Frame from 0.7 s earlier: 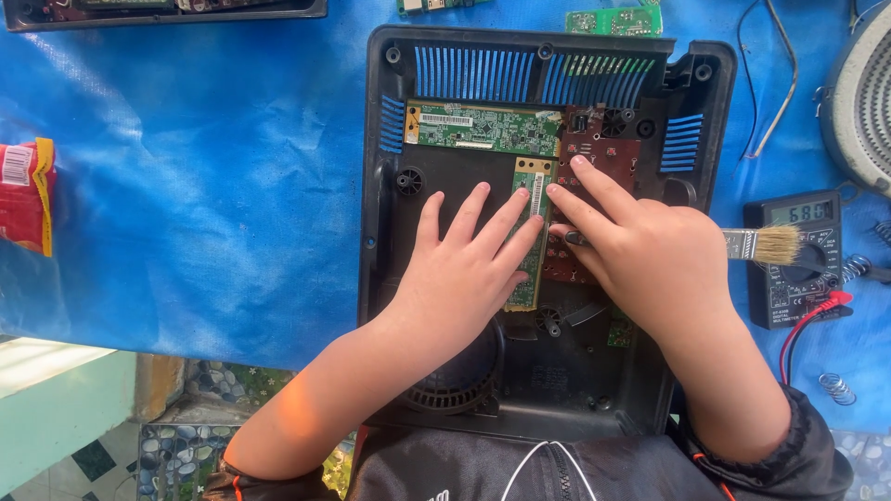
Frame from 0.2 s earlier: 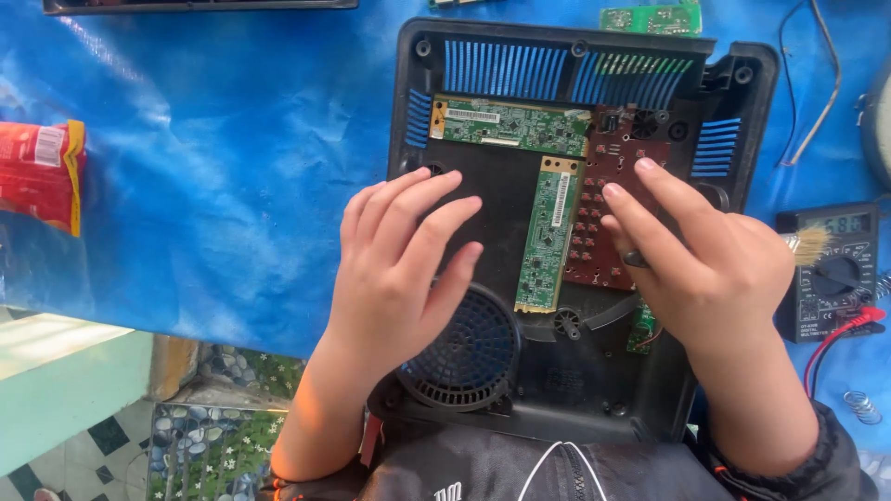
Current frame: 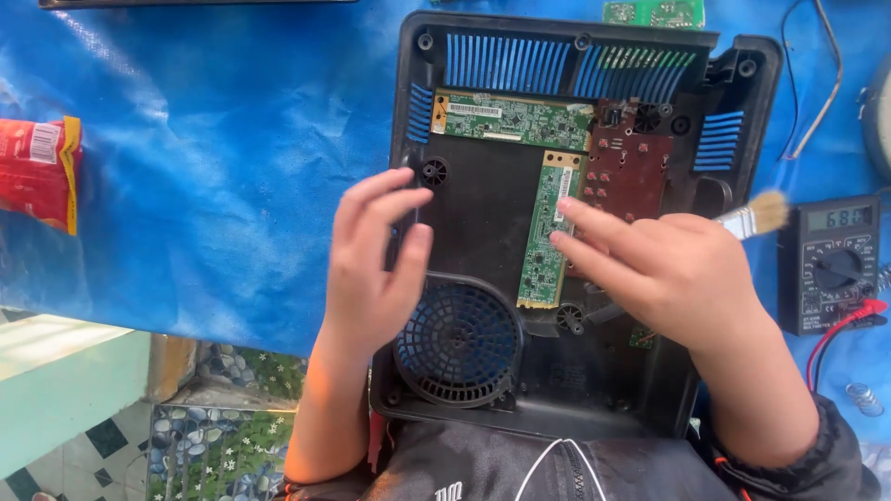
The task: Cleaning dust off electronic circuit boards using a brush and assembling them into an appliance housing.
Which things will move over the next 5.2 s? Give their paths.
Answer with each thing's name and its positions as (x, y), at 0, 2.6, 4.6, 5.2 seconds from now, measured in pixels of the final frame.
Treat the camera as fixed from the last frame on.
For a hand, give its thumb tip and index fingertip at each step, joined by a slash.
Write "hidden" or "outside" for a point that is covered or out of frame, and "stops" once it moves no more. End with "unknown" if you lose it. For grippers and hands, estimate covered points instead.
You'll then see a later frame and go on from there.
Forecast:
paintbrush with gray and black handle: (729, 227) outside (834, 254) (770, 188)
left hand: (416, 225)/(424, 195) outside (609, 131)/(764, 88) (561, 117)/(741, 43)
right hand: (586, 243)/(562, 237) outside outside outside

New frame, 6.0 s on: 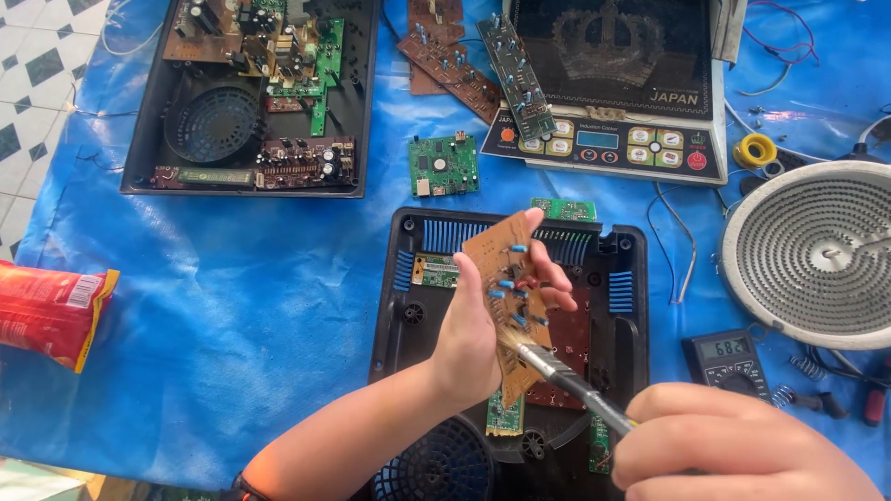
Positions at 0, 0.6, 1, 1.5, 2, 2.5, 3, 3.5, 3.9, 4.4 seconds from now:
paintbrush with gray and black handle: (564, 376) (569, 325) (551, 382) (566, 351) (540, 378) (590, 383) (632, 433) (582, 347) (603, 395) (660, 346)
tan circuit board with blue capacitors: (510, 303) (483, 290) (482, 282) (493, 291) (478, 275) (495, 290) (506, 301) (523, 312) (523, 313) (542, 331)
left hand: (462, 253)/(536, 212) (418, 245)/(497, 200) (412, 238)/(498, 195) (426, 246)/(513, 199) (406, 227)/(478, 187) (434, 248)/(524, 207) (441, 246)/(547, 218) (476, 259)/(561, 224) (477, 251)/(568, 227) (532, 278)/(604, 260)
right hand: outside (693, 454)/(653, 434) (694, 494)/(652, 468) (704, 470)/(666, 455) (639, 481)/(623, 472) (722, 460)/(672, 428) (725, 470)/(689, 472) outside/(657, 495) (687, 496)/outside (845, 472)/(762, 458)

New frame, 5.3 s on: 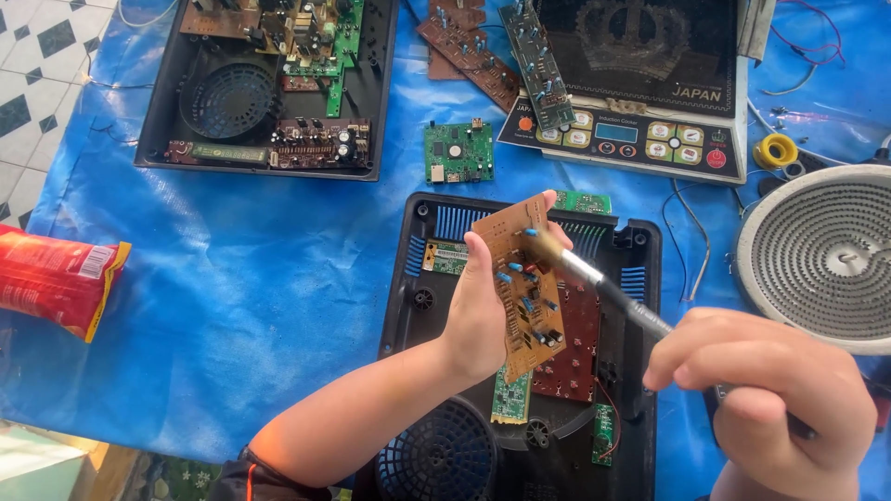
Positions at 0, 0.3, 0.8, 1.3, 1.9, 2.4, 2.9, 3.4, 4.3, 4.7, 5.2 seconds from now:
paintbrush with gray and black handle: (614, 294) (602, 359) (570, 417) (627, 367) (621, 374) (608, 346) (715, 338) (655, 321) (665, 361) (711, 342) (662, 363)
tan circuit board with blue capacitors: (521, 287) (527, 288) (506, 284) (520, 286) (525, 290) (538, 299) (545, 305) (550, 303) (560, 321) (558, 324) (553, 314)
left hand: (472, 236)/(549, 198) (476, 240)/(558, 198) (442, 218)/(522, 189) (458, 227)/(551, 199) (471, 236)/(562, 206) (496, 241)/(592, 220) (513, 255)/(586, 208) (519, 255)/(586, 205) (542, 257)/(624, 237) (543, 263)/(631, 245) (520, 249)/(607, 228)
right hand: (734, 386)/(679, 378) (751, 475)/(672, 450) outside/(614, 490) (815, 468)/(691, 431) (819, 465)/(705, 449) (778, 456)/(707, 446) (876, 456)/(857, 461) (867, 380)/(811, 398) (836, 477)/(805, 467) (875, 493)/(835, 472) (787, 463)/(787, 500)

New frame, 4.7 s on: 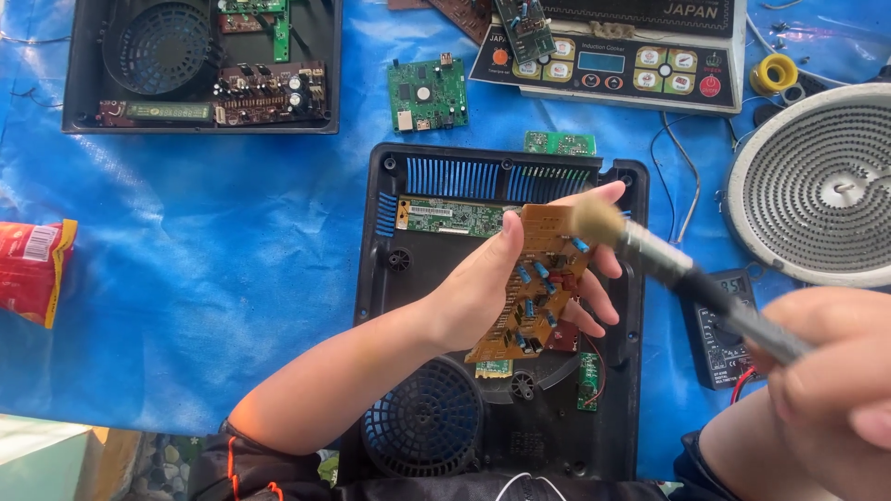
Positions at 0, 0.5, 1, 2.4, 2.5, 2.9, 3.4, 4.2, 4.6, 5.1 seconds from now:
paintbrush with gray and black handle: (703, 289) (649, 317) (586, 374) (588, 319) (601, 302) (574, 283) (594, 300) (627, 311) (644, 271) (631, 281)
tan circuit board with blue capacitors: (537, 281) (531, 270) (525, 266) (497, 236) (502, 239) (499, 237) (492, 231) (518, 255) (519, 253) (526, 263)
left hand: (516, 215)/(618, 188) (489, 200)/(590, 170) (479, 194)/(560, 138) (432, 179)/(491, 110) (439, 183)/(502, 115) (432, 175)/(496, 119) (426, 175)/(489, 115) (459, 181)/(537, 137) (461, 179)/(534, 134) (481, 197)/(553, 150)
right hand: (872, 439)/(831, 419) (783, 420)/(779, 452) (675, 486)/(726, 496) (724, 416)/(723, 446) (726, 427)/(696, 427) (703, 434)/(659, 406) (752, 392)/(692, 381) (852, 375)/(792, 389) (880, 331)/(809, 345) (881, 375)/(802, 379)

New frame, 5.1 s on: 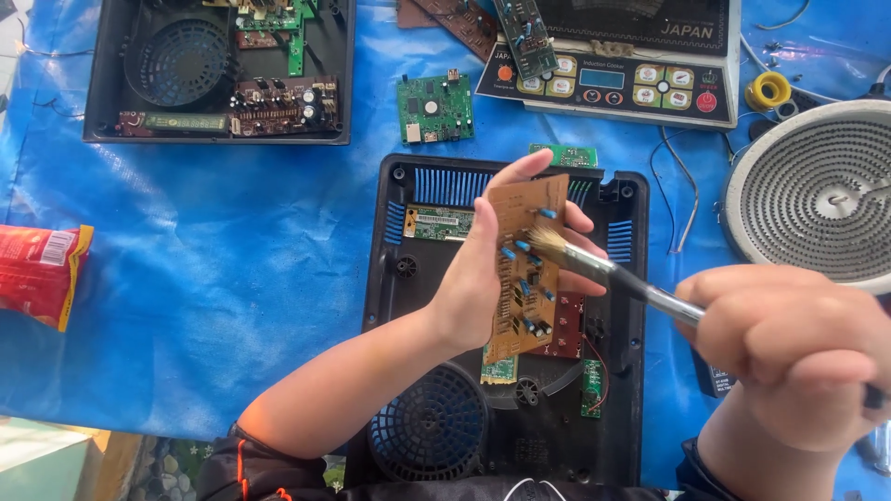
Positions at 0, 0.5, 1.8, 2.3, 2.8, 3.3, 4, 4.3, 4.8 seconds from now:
paintbrush with gray and black handle: (626, 283) (622, 294) (648, 259) (691, 294) (888, 459) outside hidden hidden hidden
tan circuit board with blue capacitors: (526, 267) (531, 269) (503, 249) (571, 320) (684, 374) (565, 459) (555, 490) outside (542, 492)
left hand: (484, 204)/(552, 160) (500, 211)/(570, 173) (445, 183)/(513, 134) (557, 262)/(645, 237) (591, 389)/(604, 379) (500, 443)/(502, 439) (495, 478)/(502, 487) outside (477, 477)/(490, 434)
right hand: (855, 364)/(789, 375) (833, 391)/(789, 402) (668, 298)/(643, 294) (646, 289)/(650, 312) (820, 403)/(793, 414) outside outside/(599, 399) outside/(598, 412) outside/(611, 456)

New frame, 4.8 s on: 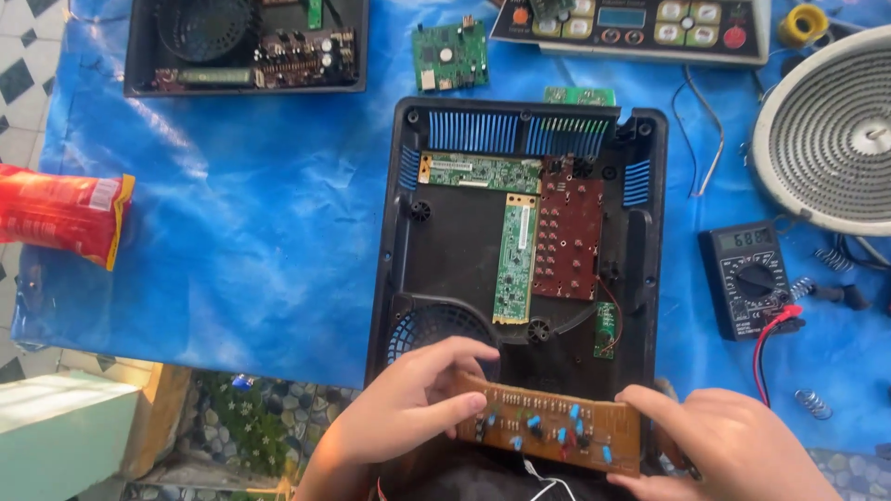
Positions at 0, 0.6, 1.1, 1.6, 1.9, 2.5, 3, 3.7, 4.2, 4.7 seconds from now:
paintbrush with gray and black handle: hidden hidden (706, 390) (695, 389) (690, 388) (684, 387) (695, 388) (692, 393) (688, 378) (772, 113)
tan circuit board with blue capacitors: (550, 424) (549, 388) (539, 372) stops
left hand: (483, 398)/(498, 364) (475, 364)/(487, 332) (468, 360)/(470, 328) (479, 369)/(476, 331) (477, 369)/(474, 334) (472, 377)/(474, 335) (477, 367)/(478, 323) (480, 364)/(480, 334) stops
right hand: (616, 480)/(622, 400) (612, 442)/(628, 360) (608, 425)/(616, 343) (591, 419)/(596, 369) (596, 409)/(614, 389) (608, 415)/(608, 393) (613, 417)/(604, 392) (609, 404)/(593, 387) (621, 396)/(611, 362) (608, 114)/(596, 104)

